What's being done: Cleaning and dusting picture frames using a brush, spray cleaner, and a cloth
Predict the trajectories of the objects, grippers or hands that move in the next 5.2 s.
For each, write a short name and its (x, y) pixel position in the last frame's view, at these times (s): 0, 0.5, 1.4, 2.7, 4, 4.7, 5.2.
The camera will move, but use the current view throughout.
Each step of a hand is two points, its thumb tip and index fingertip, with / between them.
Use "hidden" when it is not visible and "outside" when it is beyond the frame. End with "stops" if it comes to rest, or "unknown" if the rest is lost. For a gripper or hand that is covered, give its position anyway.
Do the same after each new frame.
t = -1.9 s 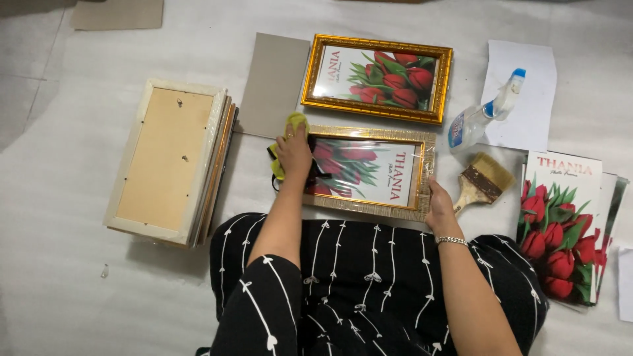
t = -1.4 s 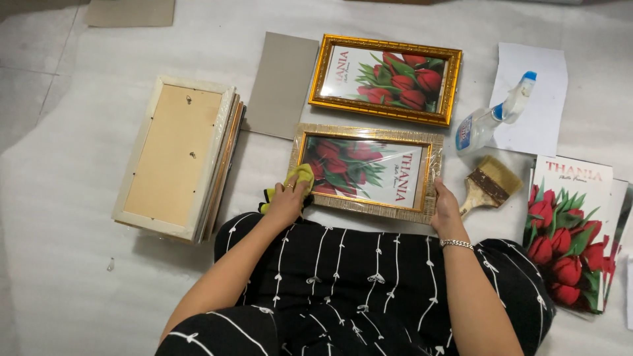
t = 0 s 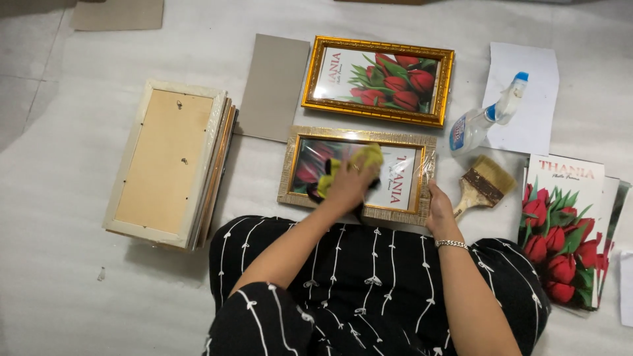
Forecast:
yellow-green cleaning cloth: (352, 169) (356, 153) (392, 162) (368, 153) (338, 194) (314, 187) (305, 153)
left hand: (367, 176)/(373, 166) (375, 156)/(383, 140) (417, 171)/(423, 158) (392, 156)/(396, 142) (360, 199)/(364, 191) (331, 194)/(338, 182) (324, 156)/(325, 139)

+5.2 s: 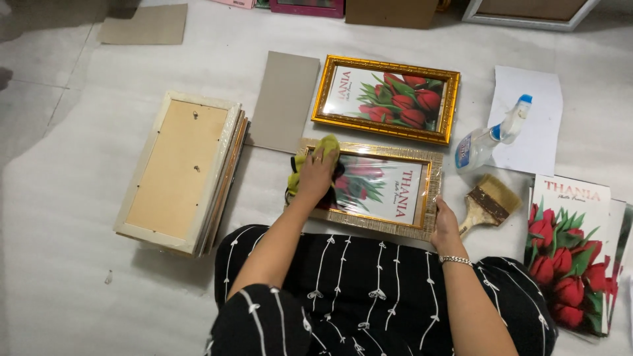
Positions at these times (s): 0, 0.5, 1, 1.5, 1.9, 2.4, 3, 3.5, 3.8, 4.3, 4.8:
yellow-green cleaning cloth: (313, 165) (291, 175) (290, 180) (296, 163) (338, 200) (355, 163) (376, 166) (389, 201) (404, 161) (392, 210) (317, 183)
left hand: (331, 168)/(333, 152) (308, 182)/(311, 163) (306, 191)/(309, 174) (319, 161)/(316, 146) (355, 209)/(357, 196) (376, 169)/(375, 152) (398, 176)/(400, 162) (410, 214)/(416, 205) (426, 169)/(431, 154) (409, 217)/(415, 211) (338, 169)/(333, 157)

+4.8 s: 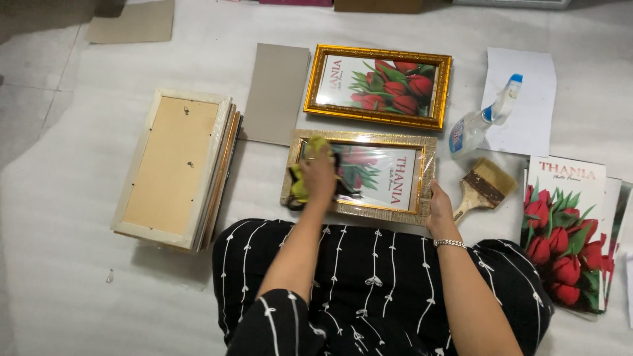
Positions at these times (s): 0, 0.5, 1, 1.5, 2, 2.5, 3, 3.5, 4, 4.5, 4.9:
yellow-green cleaning cloth: (311, 171) (365, 183) (262, 184) (253, 188) stops
beige plastic-wrapped picture frame: (359, 178) (361, 180) (366, 181) (367, 182) (373, 176) (381, 158) (385, 163) (383, 194) (380, 183) (374, 181) (375, 177)
left hand: (333, 158)/(328, 146) (389, 189)/(394, 178) (285, 181)/(282, 168) (310, 176)/(294, 165) (289, 146)/(293, 153) (284, 123)/(292, 128) (293, 143)/(301, 142) (303, 178)/(302, 176) (312, 179)/(308, 168) (310, 184)/(296, 169) (313, 189)/(297, 174)
right hand: (440, 180)/(424, 181) (442, 186)/(427, 187) (442, 184)/(432, 184) (441, 182)/(442, 179) (460, 178)/(456, 173) (469, 171)/(467, 163) (474, 173)/(471, 169) (455, 194)/(461, 189) (443, 190)/(456, 186) (468, 203)/(486, 201) (487, 204)/(505, 198)

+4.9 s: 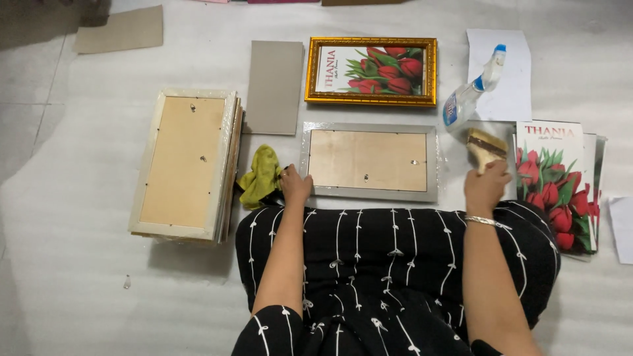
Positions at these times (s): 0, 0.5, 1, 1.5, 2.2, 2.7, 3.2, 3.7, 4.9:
wide wooden paintbrush: (487, 153) (475, 174) (435, 151) (429, 153) (398, 175) (306, 161) (418, 177) (347, 172) (299, 106)
left hand: (309, 178)/(292, 166) (311, 175)/(297, 170) (319, 176)/(298, 174) (315, 176)/(299, 175) (302, 163)/(299, 172) (284, 155)/(303, 168) (288, 156)/(304, 173) stops
right hand: (474, 174)/(489, 166) (473, 166)/(483, 157) (423, 158)/(428, 144) (425, 154)/(426, 147) (399, 187)/(399, 177) (316, 173)/(313, 162) (426, 187)/(429, 178) (351, 187)/(364, 178) (312, 126)/(309, 111)

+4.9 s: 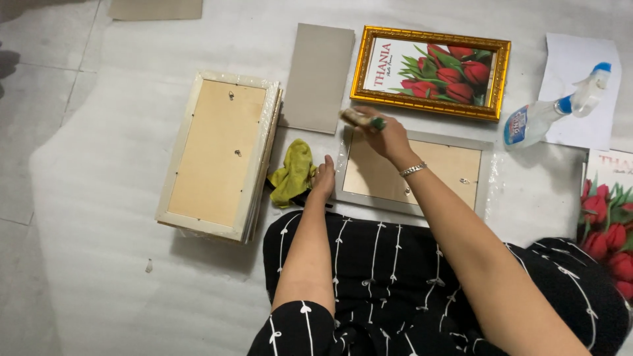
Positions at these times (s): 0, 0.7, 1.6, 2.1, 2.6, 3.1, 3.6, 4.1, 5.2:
wide wooden paintbrush: (360, 121) (498, 156) (390, 142) (480, 195) (487, 149) (478, 135) (423, 151) (385, 171) (358, 179)
right hand: (357, 131)/(356, 113) (495, 162)/(498, 151) (389, 149)/(387, 133) (480, 197)/(475, 180) (468, 150)/(480, 138) (463, 138)/(468, 124) (414, 151)/(417, 138) (374, 169)/(379, 159) (350, 183)/(349, 170)

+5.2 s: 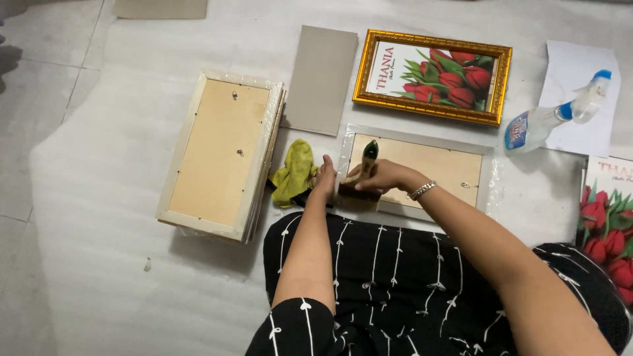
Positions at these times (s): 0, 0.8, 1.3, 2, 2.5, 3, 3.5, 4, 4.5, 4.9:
wide wooden paintbrush: (361, 183) (441, 146) (392, 152) (468, 171) (418, 177) (399, 183) (463, 203) (376, 182) (504, 212) (364, 175)
right hand: (353, 187)/(352, 173) (436, 142)/(446, 131) (384, 148)/(398, 134) (453, 171)/(468, 170) (408, 174)/(421, 160) (400, 180)/(404, 163) (456, 200)/(468, 189) (369, 183)/(379, 162) (490, 209)/(507, 211) (359, 173)/(368, 156)

